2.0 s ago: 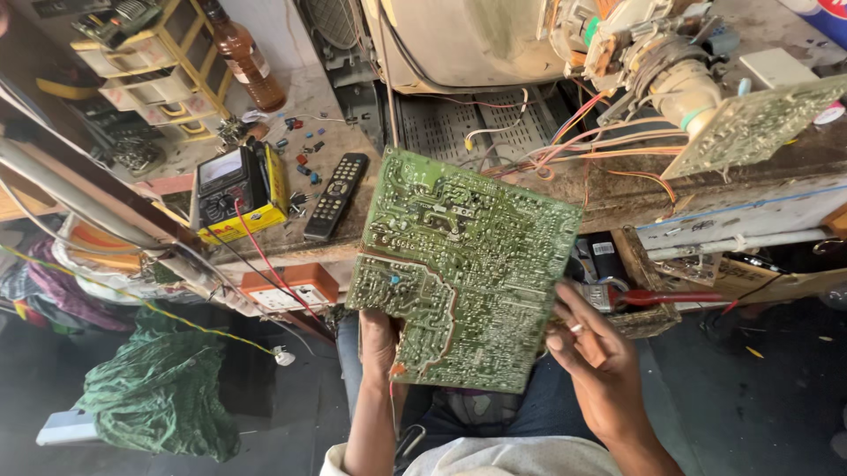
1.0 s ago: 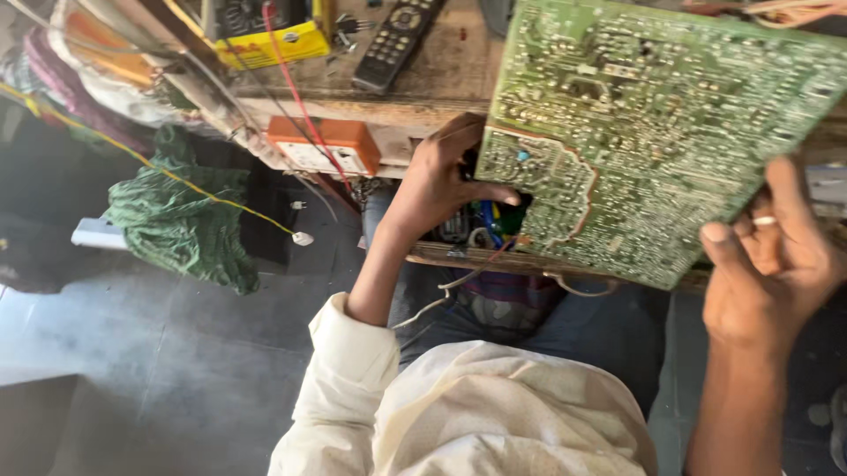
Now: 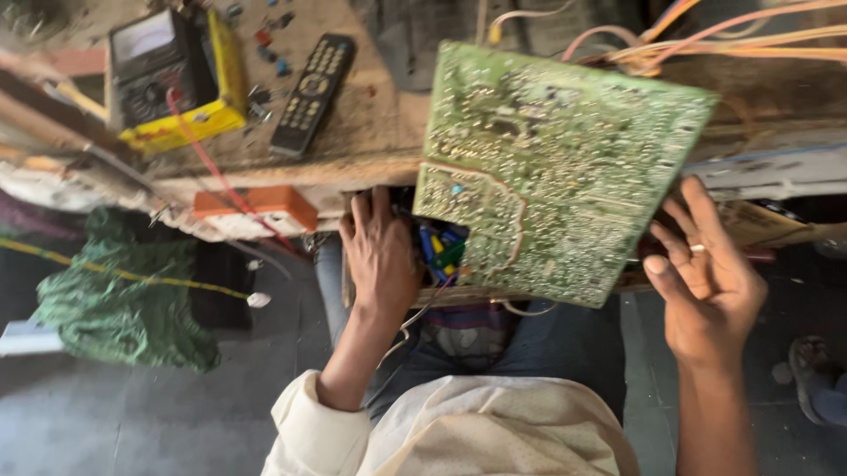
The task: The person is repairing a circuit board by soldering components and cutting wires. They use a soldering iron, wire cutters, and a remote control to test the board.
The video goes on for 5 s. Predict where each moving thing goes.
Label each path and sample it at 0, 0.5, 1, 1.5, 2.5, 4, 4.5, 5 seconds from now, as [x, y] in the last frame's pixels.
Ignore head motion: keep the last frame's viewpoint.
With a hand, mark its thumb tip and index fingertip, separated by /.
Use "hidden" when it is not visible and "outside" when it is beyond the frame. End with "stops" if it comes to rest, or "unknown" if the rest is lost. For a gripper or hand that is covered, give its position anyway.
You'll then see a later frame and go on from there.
green solder wire spool: hidden hidden [415, 228] [445, 290] [556, 340] [527, 157] stops
black-handled soldering iron: hidden hidden hidden hidden [694, 300] [725, 193] [718, 193] [717, 195]
left hand: [412, 254]/[404, 232] [416, 266]/[406, 202] [409, 244]/[405, 217] [475, 296]/[472, 286] [604, 358]/[581, 341] [533, 159]/[528, 140] [526, 170]/[528, 142] [526, 178]/[528, 145]
right hand: [655, 257]/[702, 187] outside outside unknown

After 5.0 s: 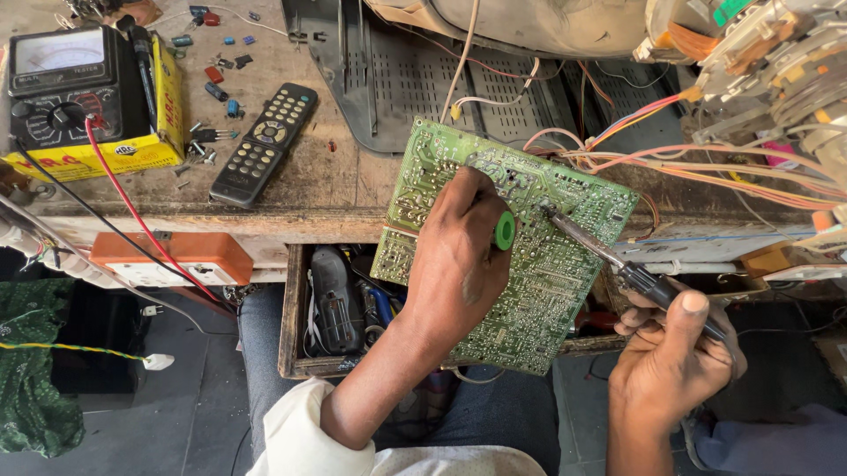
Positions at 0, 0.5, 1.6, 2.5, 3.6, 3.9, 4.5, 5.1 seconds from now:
green solder wire spool: [504, 230] [508, 231] [509, 228] [503, 233] [511, 233] [513, 231] [511, 232] [486, 240]

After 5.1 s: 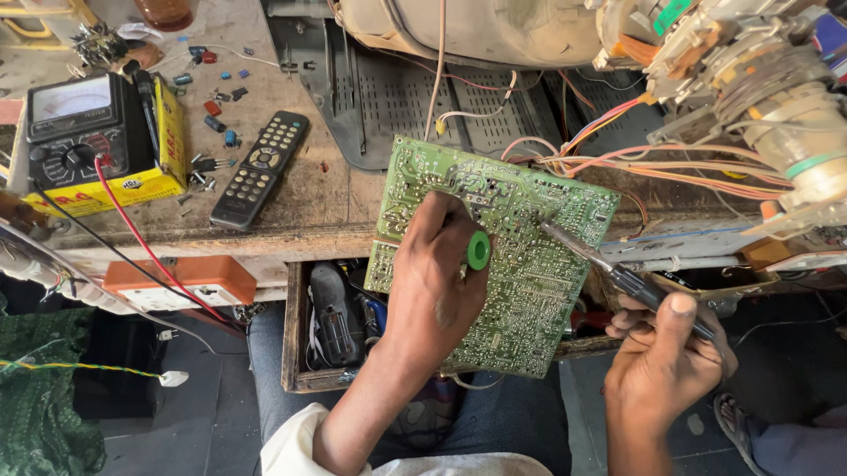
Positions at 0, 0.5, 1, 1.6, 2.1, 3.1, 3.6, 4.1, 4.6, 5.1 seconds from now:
large green circuit board: [503, 258] [503, 258] [503, 258] [503, 258] [503, 258] [503, 258] [503, 258] [531, 279] [562, 278] [541, 270]
green solder wire spool: [478, 250] [467, 258] [452, 263] [337, 229] [339, 187] [335, 197] stops
black-handled soldering iron: [629, 280] [625, 278] [648, 235] [656, 214] [799, 272] hidden hidden hidden hidden hidden
left hand: [486, 251]/[480, 239] [480, 255]/[469, 243] [464, 262]/[454, 247] [363, 221]/[348, 217] [356, 190]/[331, 171] [356, 224]/[329, 203] [466, 383]/[480, 382] [476, 380]/[491, 387] [415, 362]/[443, 389] [390, 336]/[419, 366]
right hand: [684, 297]/[653, 294] [677, 294]/[648, 292] [705, 231]/[686, 240] [713, 197]/[709, 183] outside/[823, 285] unknown

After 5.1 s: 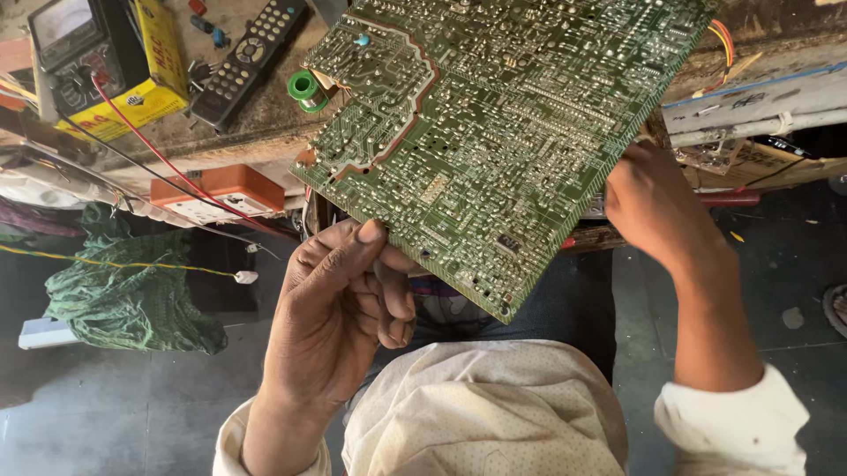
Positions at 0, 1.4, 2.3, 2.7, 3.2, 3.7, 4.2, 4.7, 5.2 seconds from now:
large green circuit board: [510, 119] [502, 135] [523, 146] [549, 141] [526, 123] [542, 139] stops
teal-handled wire cutters: hidden hidden [693, 319] [589, 388] [573, 401] [561, 328] [560, 325] [609, 192] [596, 158]
left hand: [359, 232]/[392, 264] [371, 245]/[407, 274] [488, 280]/[507, 296] [522, 272]/[542, 289] [524, 259]/[543, 269] [514, 348]/[524, 327] [581, 316]/[587, 290] [586, 96]/[595, 65] [603, 64]/[629, 25]
right hand: [604, 182]/[593, 176] [609, 165]/[601, 143] [766, 332]/[748, 319] [612, 400]/[586, 373] [626, 410]/[585, 380] [596, 354]/[569, 330] [517, 354]/[535, 286] [611, 231]/[550, 201] [593, 186]/[585, 182]

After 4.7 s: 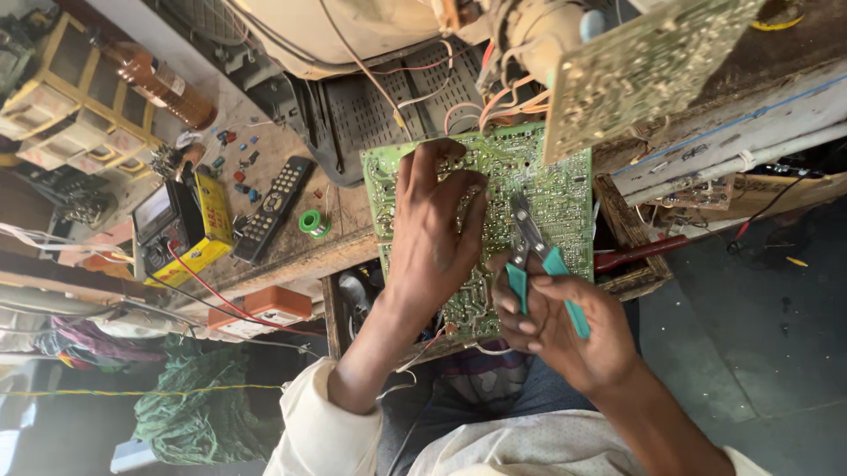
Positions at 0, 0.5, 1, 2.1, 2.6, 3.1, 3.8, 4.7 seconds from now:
teal-handled wire cutters: [536, 251] [519, 229] [523, 229] [520, 230] [520, 231] [520, 233] [519, 228] [512, 222]
left hand: [482, 195]/[478, 176] [489, 172]/[490, 148] [490, 175]/[501, 150] [490, 179]/[494, 165] [491, 181]/[492, 160] [478, 162]/[477, 158] [485, 178]/[499, 152] [487, 172]/[491, 158]
right hand: [546, 282]/[496, 268] [525, 249]/[516, 248] [529, 248]/[517, 246] [523, 251]/[517, 243] [518, 256]/[522, 247] [527, 260]/[493, 250] [529, 253]/[513, 240] [516, 251]/[501, 241]

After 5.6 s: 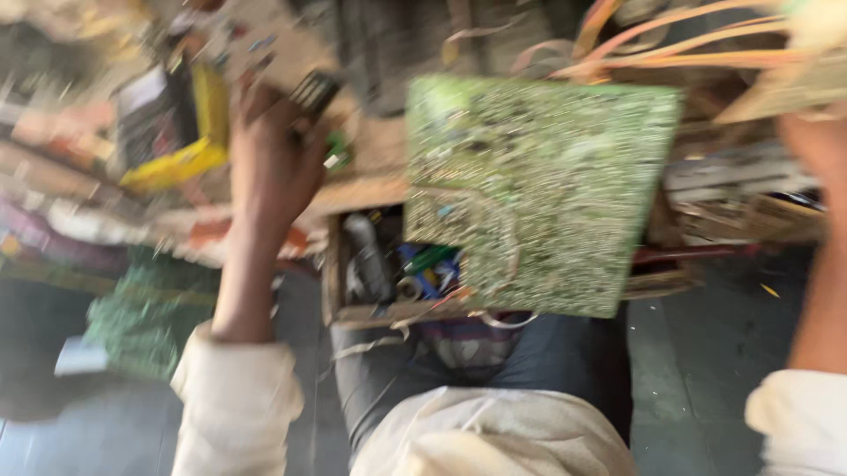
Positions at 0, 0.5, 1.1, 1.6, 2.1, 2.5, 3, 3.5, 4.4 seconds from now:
power cord with grey plug: [368, 346] [368, 346] [359, 348] [261, 284] [251, 272] [253, 265] [253, 267] [240, 278] [233, 284]

